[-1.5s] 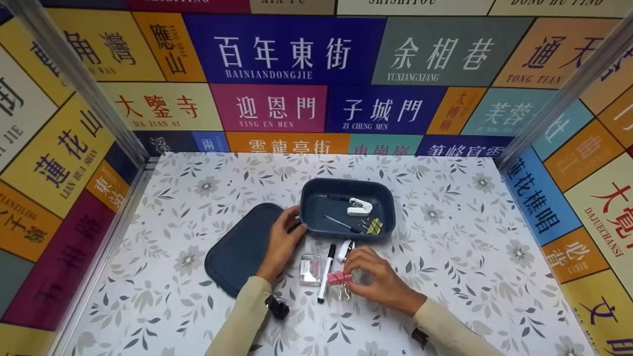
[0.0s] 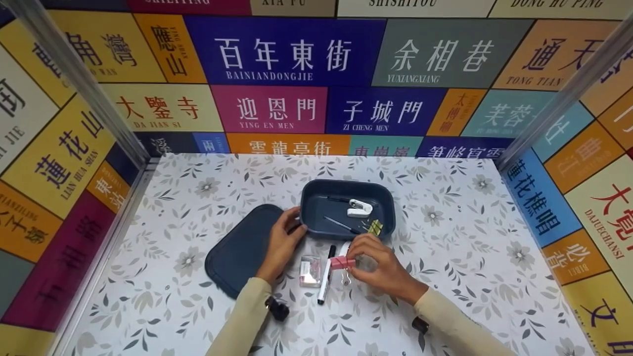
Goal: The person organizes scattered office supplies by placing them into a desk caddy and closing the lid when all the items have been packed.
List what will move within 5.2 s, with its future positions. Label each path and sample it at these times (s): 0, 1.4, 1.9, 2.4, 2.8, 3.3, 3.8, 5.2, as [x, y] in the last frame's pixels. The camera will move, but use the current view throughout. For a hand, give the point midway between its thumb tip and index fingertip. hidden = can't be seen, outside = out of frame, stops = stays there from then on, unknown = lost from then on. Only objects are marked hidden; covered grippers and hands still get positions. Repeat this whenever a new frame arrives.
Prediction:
pink binder clip: [342, 264] [349, 245] [350, 237] [350, 228] [349, 220] [347, 215] [348, 212] [346, 220]
right hand: [355, 259] [360, 242] [363, 234] [361, 225] [360, 217] [359, 211] stops

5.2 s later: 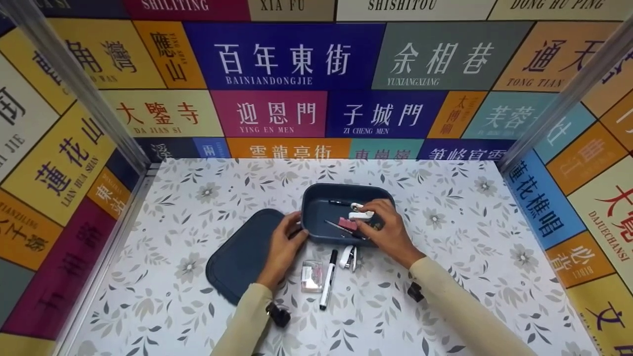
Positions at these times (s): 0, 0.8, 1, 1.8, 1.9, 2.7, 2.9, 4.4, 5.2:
right hand: [364, 213] [358, 225] [358, 230] [352, 256] [350, 258] [340, 265] [338, 265] [327, 266] [324, 272]

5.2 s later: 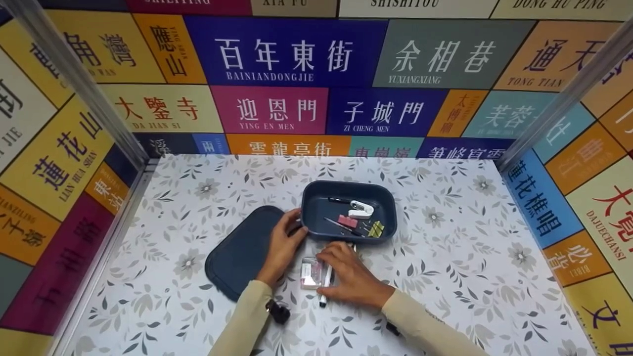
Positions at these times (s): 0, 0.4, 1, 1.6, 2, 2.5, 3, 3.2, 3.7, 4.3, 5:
clear box of pink pins: [312, 273] [312, 273] [314, 273] [316, 270] [318, 268] [322, 266] [325, 263] [326, 261] [328, 257] [334, 249] [339, 241]
right hand: [323, 268] [323, 268] [324, 267] [325, 265] [327, 263] [333, 261] [336, 257] [337, 256] [339, 252] [345, 245] [348, 235]

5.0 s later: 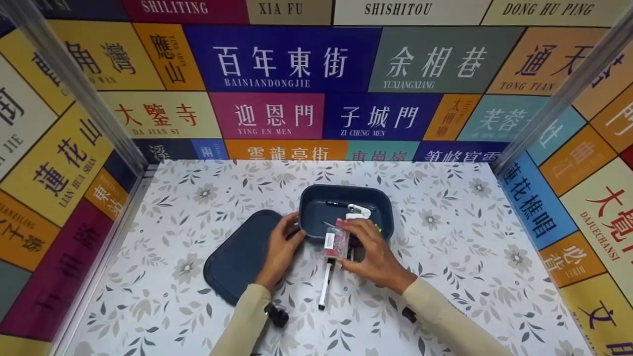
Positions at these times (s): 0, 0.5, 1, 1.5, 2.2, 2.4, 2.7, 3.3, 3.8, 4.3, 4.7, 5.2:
clear box of pink pins: [336, 244] [340, 239] [343, 234] [347, 229] [354, 222] [355, 221] [358, 219] [359, 214] [357, 226] stops
right hand: [345, 238] [349, 233] [353, 229] [357, 224] [362, 218] [363, 217] [366, 215] [364, 209] [365, 205] [367, 210] [366, 218] [365, 226]

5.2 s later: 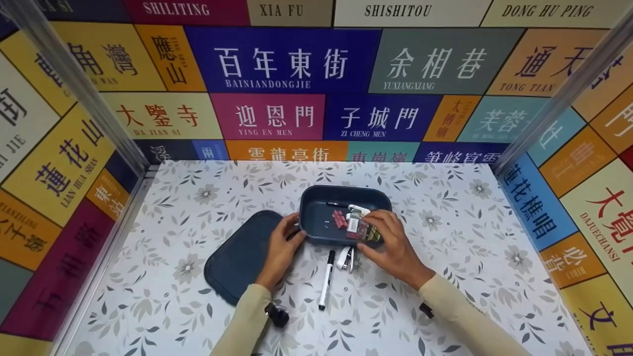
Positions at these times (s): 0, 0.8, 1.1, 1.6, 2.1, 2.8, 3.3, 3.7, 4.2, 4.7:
small white stapler: [345, 259] [345, 259] [345, 259] [345, 259] [345, 259] [345, 260] [345, 261] [345, 263] [346, 268] [351, 275]
right hand: [365, 227] [362, 243] [360, 250] [359, 254] [357, 258] [357, 259] [353, 258] [353, 260] [354, 262] [355, 270]

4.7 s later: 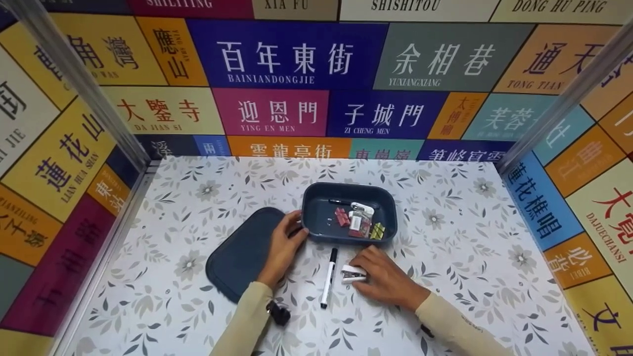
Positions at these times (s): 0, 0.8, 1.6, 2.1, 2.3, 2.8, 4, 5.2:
small white stapler: [354, 274] [358, 274] [358, 264] [360, 263] [360, 262] [362, 257] [362, 241] [355, 228]
right hand: [358, 269] [361, 270] [363, 259] [364, 258] [365, 258] [366, 254] [367, 237] [360, 225]

